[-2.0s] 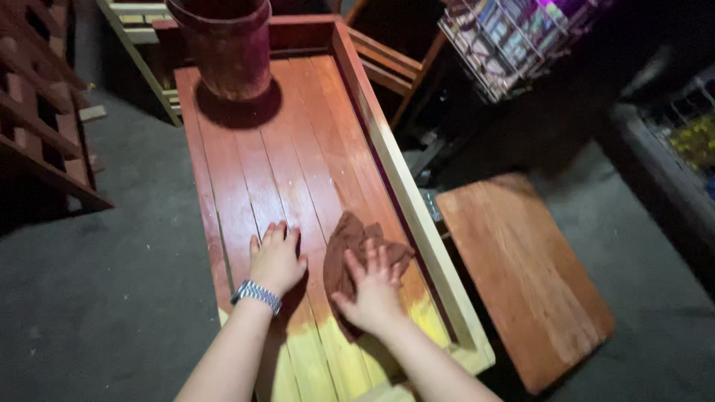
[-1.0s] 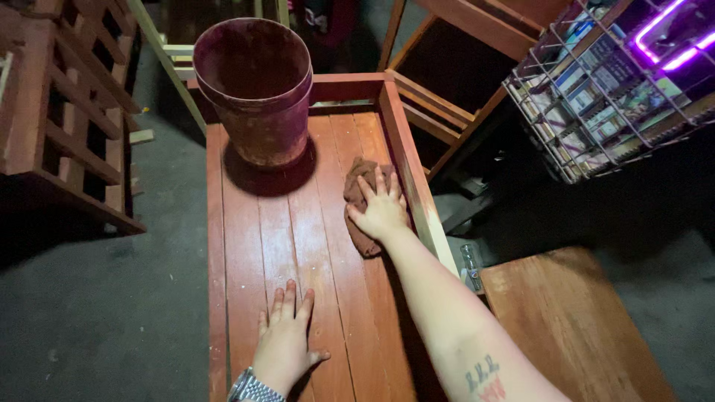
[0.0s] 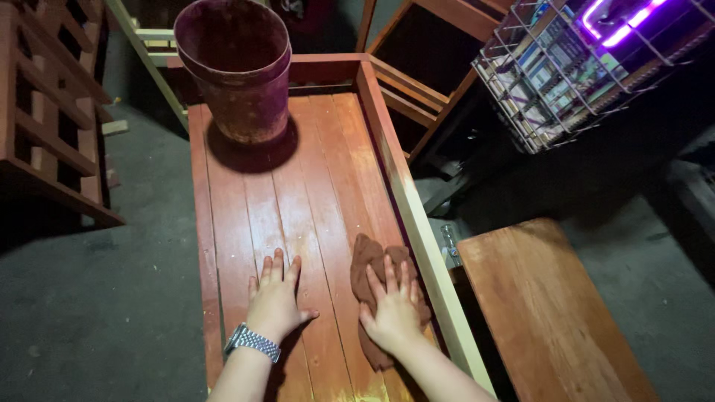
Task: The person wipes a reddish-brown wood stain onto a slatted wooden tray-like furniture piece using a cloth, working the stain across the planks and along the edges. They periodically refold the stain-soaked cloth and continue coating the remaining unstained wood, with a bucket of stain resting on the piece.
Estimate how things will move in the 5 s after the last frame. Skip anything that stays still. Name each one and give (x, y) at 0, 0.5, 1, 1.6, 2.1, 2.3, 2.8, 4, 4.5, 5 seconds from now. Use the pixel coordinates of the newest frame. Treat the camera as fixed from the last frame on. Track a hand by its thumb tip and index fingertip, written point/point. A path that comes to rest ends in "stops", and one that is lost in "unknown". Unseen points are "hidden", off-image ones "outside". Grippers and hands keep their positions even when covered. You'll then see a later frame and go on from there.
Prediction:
brown stain-soaked cloth: (383, 290) (353, 185) (341, 127) (338, 120) (354, 167) (364, 206) (391, 295) (408, 280) (398, 289) (389, 243)
left hand: (314, 319)/(294, 256) (309, 267)/(295, 213) (309, 268)/(296, 209) (309, 268)/(295, 210) (308, 264)/(296, 207) (306, 262)/(296, 213) (321, 312)/(317, 275) (360, 304)/(352, 280) (347, 279)/(336, 247) (379, 284)/(376, 260)
right hand: (365, 308)/(370, 265) (338, 191)/(344, 161) (326, 131)/(333, 104) (327, 122)/(332, 98) (343, 174)/(349, 148) (354, 217)/(360, 187) (382, 309)/(391, 270) (416, 291)/(449, 249) (413, 259)/(438, 224) (392, 199)/(417, 156)

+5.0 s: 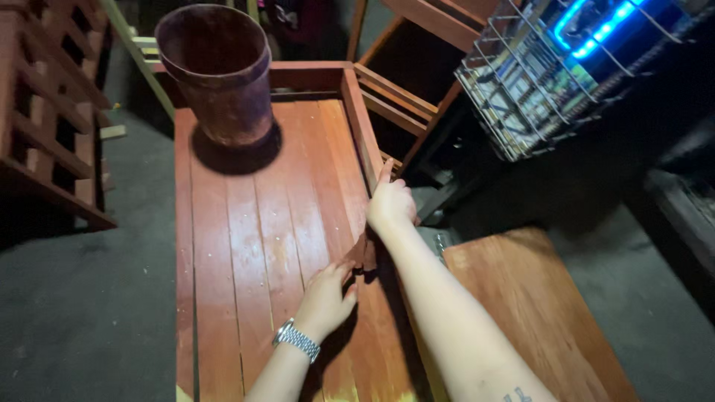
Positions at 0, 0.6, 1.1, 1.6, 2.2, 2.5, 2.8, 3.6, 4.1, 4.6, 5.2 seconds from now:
brown stain-soaked cloth: (366, 246) (355, 197) (353, 175) (363, 187) (399, 301) (414, 359) (414, 368) outside (452, 397) (433, 370) (437, 359)
left hand: (353, 285)/(351, 261) (318, 274)/(311, 257) (315, 282)/(312, 246) (314, 281)/(311, 246) (373, 338)/(375, 304) (380, 386)/(384, 352) (375, 395)/(383, 363) outside (429, 387)/(430, 367) (414, 373)/(392, 342) (438, 363)/(415, 332)
right hand: (370, 203)/(395, 161) (361, 156)/(376, 111) (350, 143)/(371, 120) (366, 193)/(377, 185) (408, 326)/(439, 306) (432, 383)/(459, 357) (435, 386)/(457, 356) outside (495, 400)/(495, 373) outside/(461, 367) (449, 396)/(458, 359)

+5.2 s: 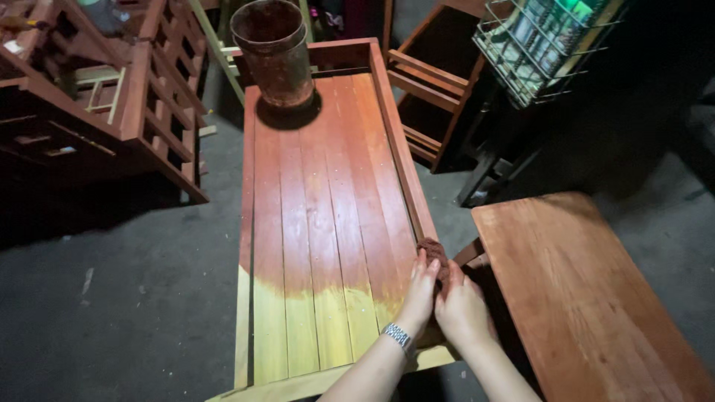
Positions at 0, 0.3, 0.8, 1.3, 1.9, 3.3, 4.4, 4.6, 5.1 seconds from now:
brown stain-soaked cloth: (436, 262) (433, 246) (425, 222) (432, 251) (453, 296) (407, 340) (483, 324) (504, 334) (467, 312)
left hand: (435, 263)/(423, 249) (429, 237)/(415, 227) (414, 201)/(406, 195) (425, 243)/(414, 234) (478, 329)/(436, 309) (239, 322)/(269, 317) (239, 342)/(275, 336) (299, 339)/(318, 332) (370, 330)/(381, 325)
right hand: (442, 287)/(452, 260) (430, 260)/(443, 233) (419, 224)/(427, 195) (428, 255)/(430, 243) (455, 313)/(458, 310) (392, 341)/(407, 333) (482, 330)/(500, 317) (501, 333)/(526, 325) (468, 292)/(489, 287)

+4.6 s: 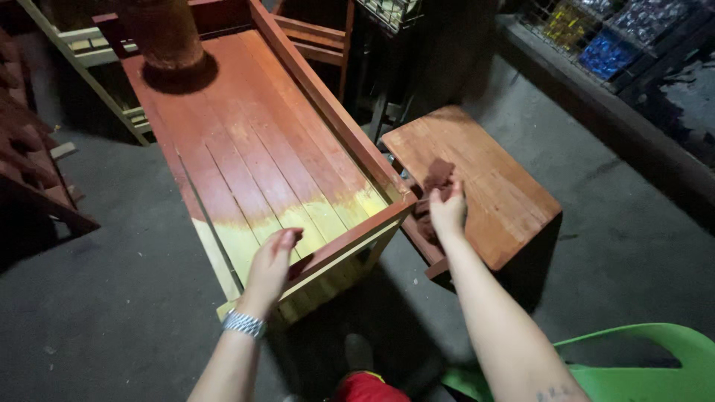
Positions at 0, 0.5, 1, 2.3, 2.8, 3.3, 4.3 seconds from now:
brown stain-soaked cloth: (436, 188) (406, 190) (407, 195) (428, 219) (420, 224) (352, 173) (354, 203)
left hand: (289, 232)/(301, 231) (344, 205)/(350, 207) (344, 204)/(351, 206) (332, 200)/(341, 202) (320, 202)/(330, 202) (351, 190)/(355, 185) (358, 173)/(364, 182)
right hand: (433, 187)/(447, 175) (402, 173)/(415, 167) (409, 222)/(407, 199) (427, 226)/(416, 199) (416, 228)/(412, 199) (358, 188)/(363, 147) (409, 183)/(409, 171)

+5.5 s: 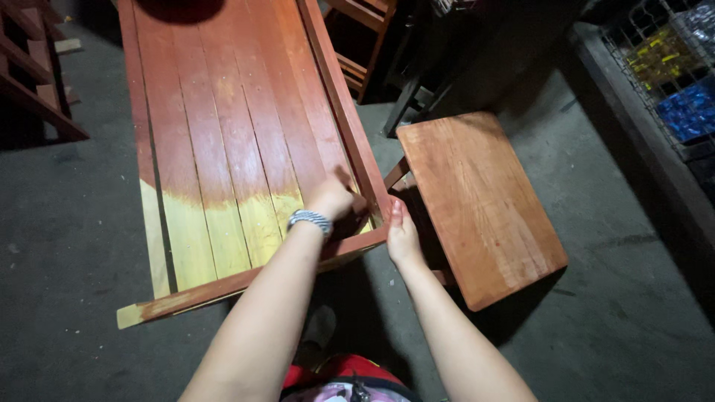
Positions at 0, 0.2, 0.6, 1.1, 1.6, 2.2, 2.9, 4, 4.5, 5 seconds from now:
brown stain-soaked cloth: (349, 207) (358, 213) (361, 211) (346, 232) (344, 230) (337, 227) (340, 213) (370, 216) (333, 174) (273, 189)
left hand: (347, 198)/(339, 187) (372, 205)/(372, 203) (363, 209)/(373, 198) (372, 222)/(377, 221) (370, 223)/(377, 222) (374, 223)/(368, 225) (352, 191)/(354, 189) (376, 191)/(378, 192) (315, 149)/(330, 139) (245, 228)/(260, 174)
right hand: (397, 205)/(385, 198) (396, 204)/(392, 198) (397, 203)/(390, 196) (397, 203)/(389, 197) (398, 205)/(386, 198) (396, 204)/(386, 198) (408, 204)/(384, 198) (406, 204)/(397, 196) (325, 193)/(338, 168) (300, 169)/(315, 152)

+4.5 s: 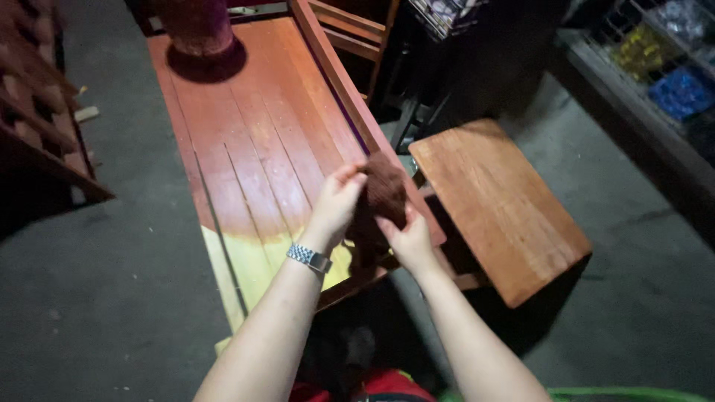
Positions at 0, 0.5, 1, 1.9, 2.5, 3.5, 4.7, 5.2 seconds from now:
brown stain-soaked cloth: (381, 195) (336, 216) (312, 212) (287, 237) (294, 227) (299, 207) (356, 224) (355, 223)
left hand: (364, 175)/(374, 165) (317, 254)/(318, 204) (291, 200)/(303, 191) (284, 179)/(299, 172) (294, 272)/(324, 237) (332, 230)/(343, 209) (359, 279)/(389, 256) (367, 268)/(384, 235)
right hand: (376, 213)/(383, 190) (361, 195)/(367, 178) (327, 216)/(360, 193) (345, 238)/(373, 227) (357, 261)/(380, 248) (371, 252)/(381, 235) (387, 251)/(399, 235) (382, 240)/(400, 225)

